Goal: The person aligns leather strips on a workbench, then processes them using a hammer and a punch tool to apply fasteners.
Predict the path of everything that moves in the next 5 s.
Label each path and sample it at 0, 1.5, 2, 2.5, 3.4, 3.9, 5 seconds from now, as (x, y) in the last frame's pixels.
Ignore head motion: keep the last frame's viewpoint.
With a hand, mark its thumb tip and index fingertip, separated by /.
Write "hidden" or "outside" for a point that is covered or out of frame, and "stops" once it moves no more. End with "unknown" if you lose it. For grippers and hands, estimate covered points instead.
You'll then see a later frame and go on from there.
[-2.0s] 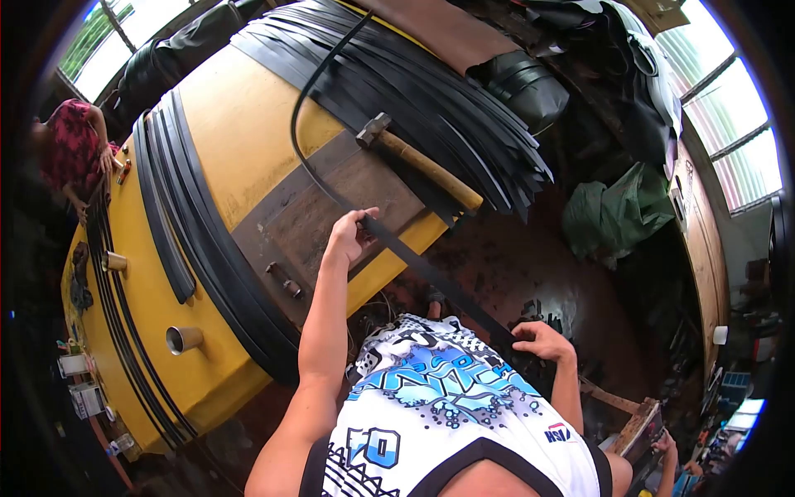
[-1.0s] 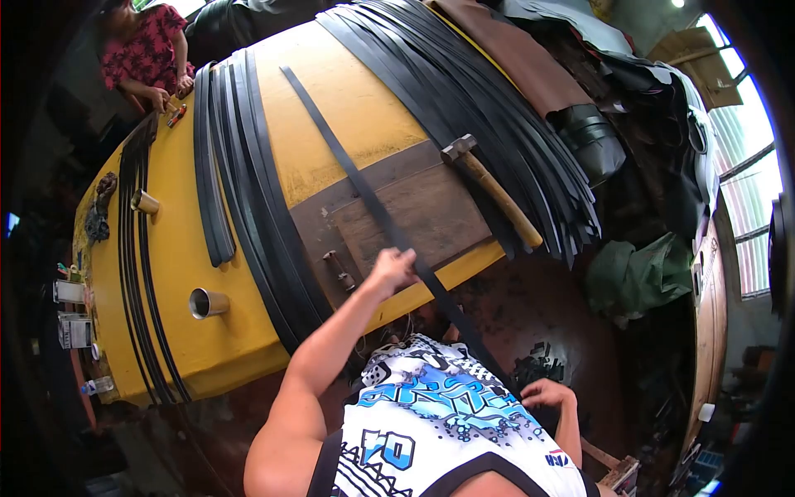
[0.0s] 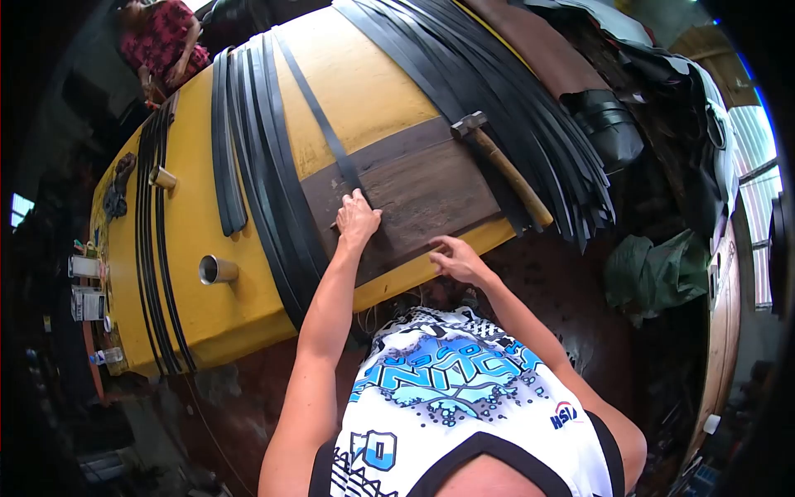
black leather strip: hidden hidden (448, 109) (452, 116) (432, 121) (439, 139) (450, 137)
wooden-handled hammer: (502, 163) (553, 132) (554, 141) stops
left hand: (379, 211)/(357, 192) (381, 226)/(358, 217) (378, 226)/(359, 219) (380, 228)/(361, 219) (434, 221)/(421, 205) (458, 235)/(453, 220) (535, 187)/(524, 187)
right hand: (431, 254)/(430, 247) (558, 164)/(570, 158) (514, 203)/(521, 189) (521, 197)/(511, 202) (498, 232)/(491, 231) (498, 260)/(487, 246) (503, 244)/(514, 232)

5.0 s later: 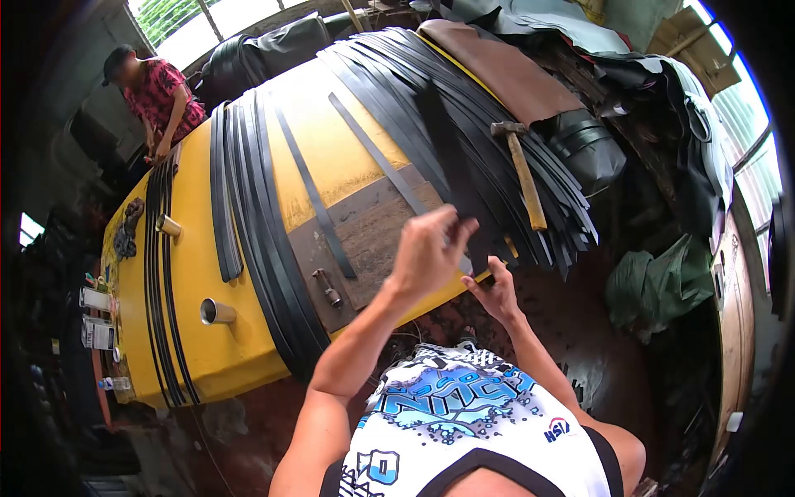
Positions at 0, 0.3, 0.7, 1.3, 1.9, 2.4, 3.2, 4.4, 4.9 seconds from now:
black leather strip: (404, 186) (399, 167) (386, 174) (377, 189) (386, 211) (375, 213) (327, 182) (312, 184) (313, 175)
left hand: (470, 226)/(461, 227) (274, 48)/(281, 58) (267, 21)/(267, 34) (437, 249)/(434, 255) (408, 273)/(415, 272) (385, 291)/(390, 287) (341, 266)/(331, 259) (352, 265)/(335, 254) (351, 257)/(333, 245)
right hand: (465, 282)/(475, 269) (507, 317)/(514, 310) (508, 357)/(524, 356) (441, 295)/(455, 274) (444, 296)/(436, 295) (449, 301)/(432, 298) (374, 256)/(381, 240) (366, 282)/(374, 263) (353, 250)/(360, 230)

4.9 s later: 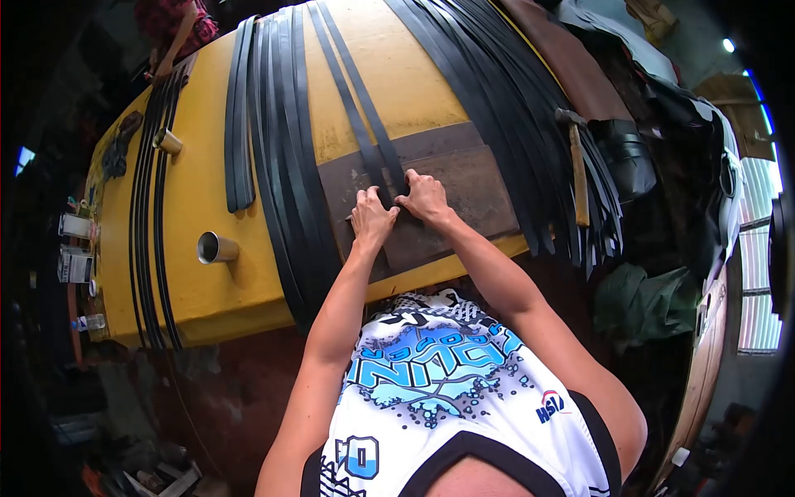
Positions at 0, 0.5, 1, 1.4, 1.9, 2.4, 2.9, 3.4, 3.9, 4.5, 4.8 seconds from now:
black leather strip: (368, 106) (375, 99) (376, 107) (383, 114) stops
black leather strip: hidden hidden hidden hidden (492, 117) (488, 115) (492, 121) (493, 127) (494, 148) (485, 145) (475, 153)
left hand: (396, 207)/(376, 189) (398, 214)/(380, 194) (396, 210)/(377, 193) (395, 212)/(378, 195) (397, 212)/(379, 199) (403, 238)/(385, 222) (442, 254)/(429, 237) (473, 245)/(463, 225) (489, 244)/(491, 228) (486, 252)/(483, 246) (487, 247)/(487, 250)
right hand: (398, 200)/(410, 179) (407, 206)/(417, 187) (402, 202)/(412, 186) (397, 200)/(410, 183) (527, 238)/(533, 221) (547, 220)/(538, 216) (530, 234)/(525, 226) (546, 243)/(539, 238) (528, 273)/(516, 266) (517, 277)/(509, 269) (498, 298)/(505, 273)

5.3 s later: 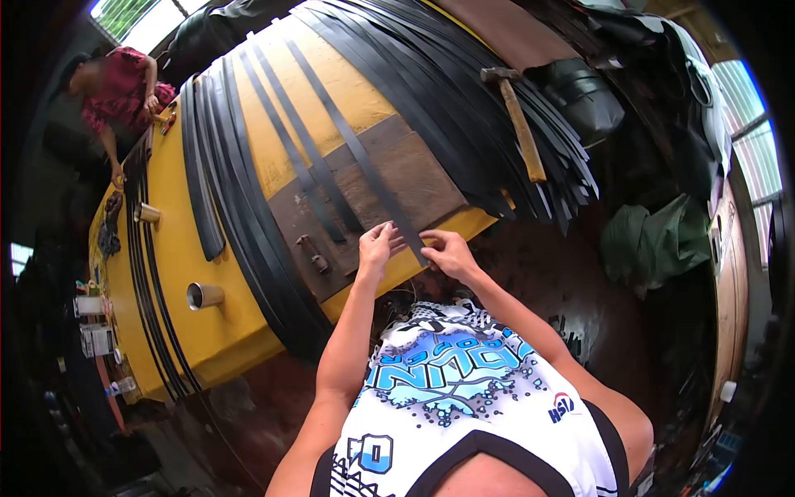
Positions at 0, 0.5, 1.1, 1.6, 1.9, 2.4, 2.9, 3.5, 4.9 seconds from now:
black leather strip: (356, 149) (318, 132) (319, 135) (326, 124) stops
black leather strip: hidden hidden hidden hidden hidden (399, 104) (396, 99) (398, 121) (431, 102)
left hand: (388, 223)/(397, 222) (362, 256)/(364, 252) (366, 259)/(367, 254) (365, 265)/(367, 261) (367, 262)/(368, 258) (376, 261)/(377, 255) (378, 265)/(379, 261) (398, 247)/(399, 242) unknown
right hand: (423, 251)/(419, 239) (373, 204)/(371, 192) (372, 213)/(380, 200) (378, 218)/(385, 202) (403, 198)/(410, 193) (459, 186)/(468, 174) (465, 160)/(469, 159) (479, 216)/(473, 217) (522, 306)/(531, 303)

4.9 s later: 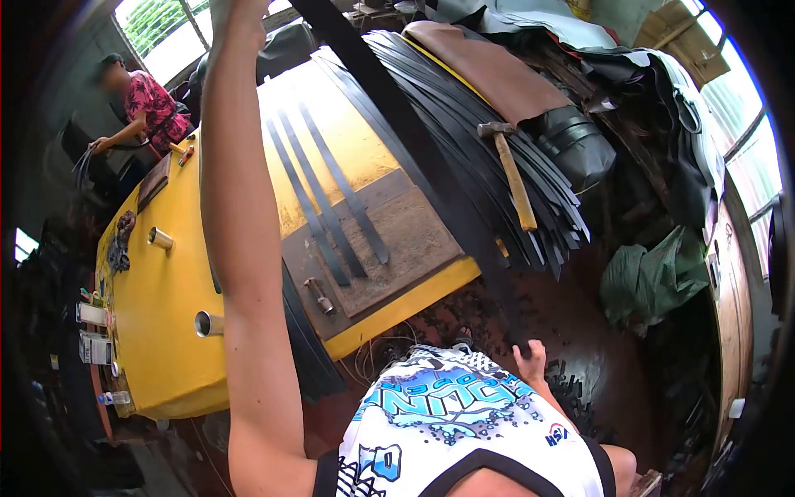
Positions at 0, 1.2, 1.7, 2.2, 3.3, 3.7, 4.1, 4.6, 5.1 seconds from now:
black leather strip: (340, 179) (340, 179) (327, 173) (322, 165) (340, 178) stops
black leather strip: (429, 162) (380, 195) (373, 194) (370, 187) (347, 173) stops
black leather strip: hidden hidden hidden hidden hidden hidden (409, 161) (409, 167) (422, 177)
left hand: outside (403, 223)/(398, 221) (372, 226)/(353, 214) (378, 230)/(358, 219) (373, 244)/(359, 236) (382, 252)/(365, 241) (392, 267)/(379, 258) (406, 280)/(397, 272) (419, 288)/(411, 280)
right hand: (516, 347)/(524, 344) (474, 350)/(478, 326) (450, 312)/(453, 291) (447, 305)/(448, 288) (389, 249)/(393, 236) (400, 254)/(402, 238) (471, 248)/(471, 238) (488, 248)/(482, 243) (488, 257)/(482, 249)

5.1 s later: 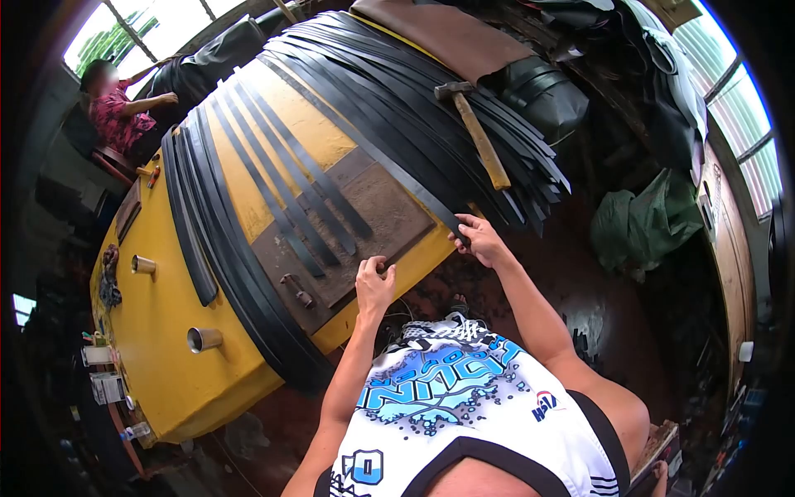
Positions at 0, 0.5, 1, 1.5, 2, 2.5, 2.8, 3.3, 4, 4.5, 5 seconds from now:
black leather strip: (375, 153) (363, 148) (363, 159) (383, 118) (360, 186) (359, 179) (343, 177) (320, 161) stops
left hand: (392, 267)/(383, 260) (403, 249)/(392, 234) (473, 191)/(465, 179) outside (334, 137)/(323, 153) (372, 184)/(372, 187) (338, 177)/(322, 175) (296, 301)/(292, 293) (322, 311)/(320, 304) (365, 291)/(365, 285) (385, 293)/(382, 286)
right hand: (460, 224)/(453, 217) (460, 222)/(451, 217) (479, 219)/(484, 199) (512, 298)/(520, 293) (457, 301)/(476, 293) (447, 296)/(453, 274) (426, 276)/(429, 255) (384, 225)/(391, 212) (401, 233)/(406, 220) (396, 220)/(401, 212) (446, 208)/(446, 197)

